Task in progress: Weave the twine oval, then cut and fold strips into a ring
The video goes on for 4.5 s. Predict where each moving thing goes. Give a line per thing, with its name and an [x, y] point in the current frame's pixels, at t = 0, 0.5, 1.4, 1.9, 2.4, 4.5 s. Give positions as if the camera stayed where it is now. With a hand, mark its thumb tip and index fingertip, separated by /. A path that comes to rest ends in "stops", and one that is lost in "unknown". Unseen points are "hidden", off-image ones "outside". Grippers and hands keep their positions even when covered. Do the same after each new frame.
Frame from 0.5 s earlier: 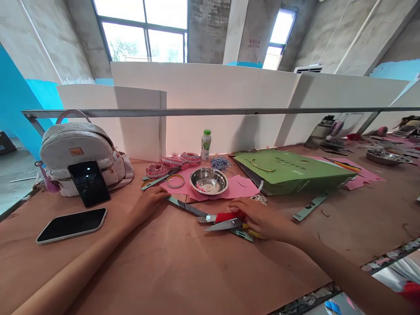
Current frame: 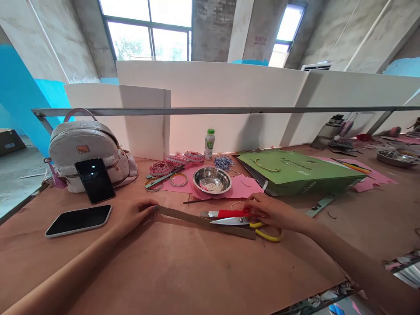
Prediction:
scissors with red and yellow handles: [244, 220] [245, 224] [256, 237] [251, 263] hidden [243, 253]
long brown cardboard strip with teal and grey printed side: [203, 222] [202, 227] [193, 240] [194, 242] [193, 241] [185, 253]
left hand: [160, 207]/[160, 210] [158, 212]/[158, 211] [150, 247]/[152, 241] [178, 244]/[180, 239] [180, 240]/[181, 239] [182, 250]/[174, 254]
right hand: [254, 216]/[246, 212] [255, 217]/[251, 214] [267, 230]/[264, 230] [261, 252]/[255, 249] unknown

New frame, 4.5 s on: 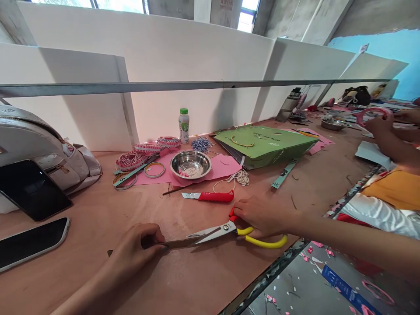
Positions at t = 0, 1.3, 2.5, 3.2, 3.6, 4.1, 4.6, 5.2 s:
right hand: [241, 231]/[244, 219] [239, 235]/[239, 213] [241, 234]/[246, 217] [245, 239]/[247, 223] [244, 241]/[249, 226] [246, 240]/[251, 233] [244, 239]/[251, 232] [241, 240]/[244, 224]

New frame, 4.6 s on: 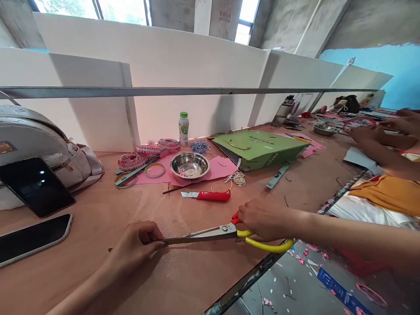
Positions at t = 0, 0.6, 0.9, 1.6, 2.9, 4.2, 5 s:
scissors with red and yellow handles: [230, 230] [227, 227] [222, 229] [220, 230] [219, 220] [224, 226] [234, 223]
long brown cardboard strip with teal and grey printed side: [173, 241] [173, 241] [175, 243] hidden [172, 239] [173, 241] [179, 226]
left hand: [165, 243]/[162, 248] [165, 243]/[164, 247] [166, 245]/[163, 240] unknown
right hand: [240, 234]/[246, 228] [236, 235]/[240, 221] [230, 238]/[234, 220] [229, 236]/[234, 224] [228, 230]/[232, 214] [235, 232]/[241, 223] [234, 233]/[247, 240]

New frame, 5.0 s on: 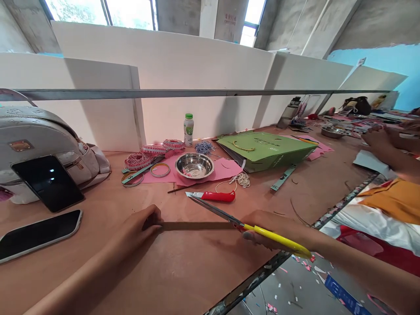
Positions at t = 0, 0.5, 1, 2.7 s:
scissors with red and yellow handles: [239, 224] [243, 210] [240, 211] [240, 219]
long brown cardboard strip with teal and grey printed side: [184, 226] [186, 218] [188, 218] [187, 225]
left hand: [160, 223]/[160, 223] [165, 225]/[166, 226] [158, 219]/[163, 216] [103, 179]/[77, 165]
right hand: [239, 233]/[251, 241] [243, 222]/[252, 216] [243, 219]/[246, 210] [245, 224]/[251, 229]

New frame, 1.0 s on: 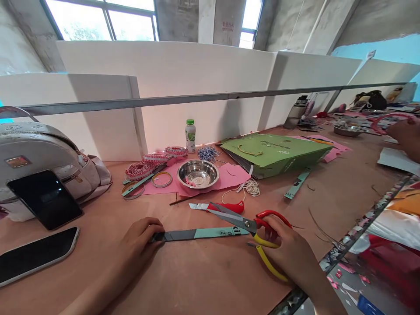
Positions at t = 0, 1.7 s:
scissors with red and yellow handles: [251, 226] [252, 236]
long brown cardboard strip with teal and grey printed side: [192, 234] [191, 243]
left hand: [159, 236]/[164, 232] [98, 194]/[69, 181]
right hand: [255, 235]/[258, 225] [258, 242]/[266, 249]

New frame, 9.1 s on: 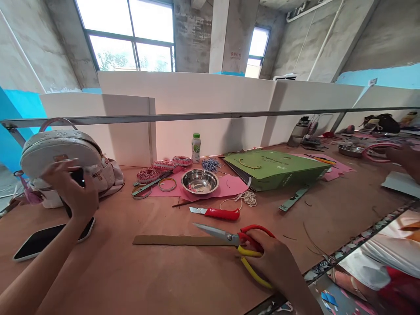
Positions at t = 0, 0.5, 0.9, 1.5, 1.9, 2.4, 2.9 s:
scissors with red and yellow handles: [234, 240] [287, 232] [309, 242] [313, 305] [297, 304] [249, 267] [244, 267]
long brown cardboard strip with teal and grey printed side: [186, 241] [187, 242] [179, 247] [196, 259] [220, 266] [181, 285] [181, 292]
left hand: [105, 175]/[100, 165] [171, 248]/[177, 244] [163, 256]/[158, 265] [205, 281]/[199, 258] [192, 293]/[202, 290] [175, 284]/[181, 283] [181, 290]/[179, 298]
right hand: [245, 246]/[243, 238] [299, 241]/[298, 233] [305, 251]/[308, 244] outside/[275, 279] [295, 310]/[308, 292] [264, 278]/[262, 247] [260, 272]/[258, 253]

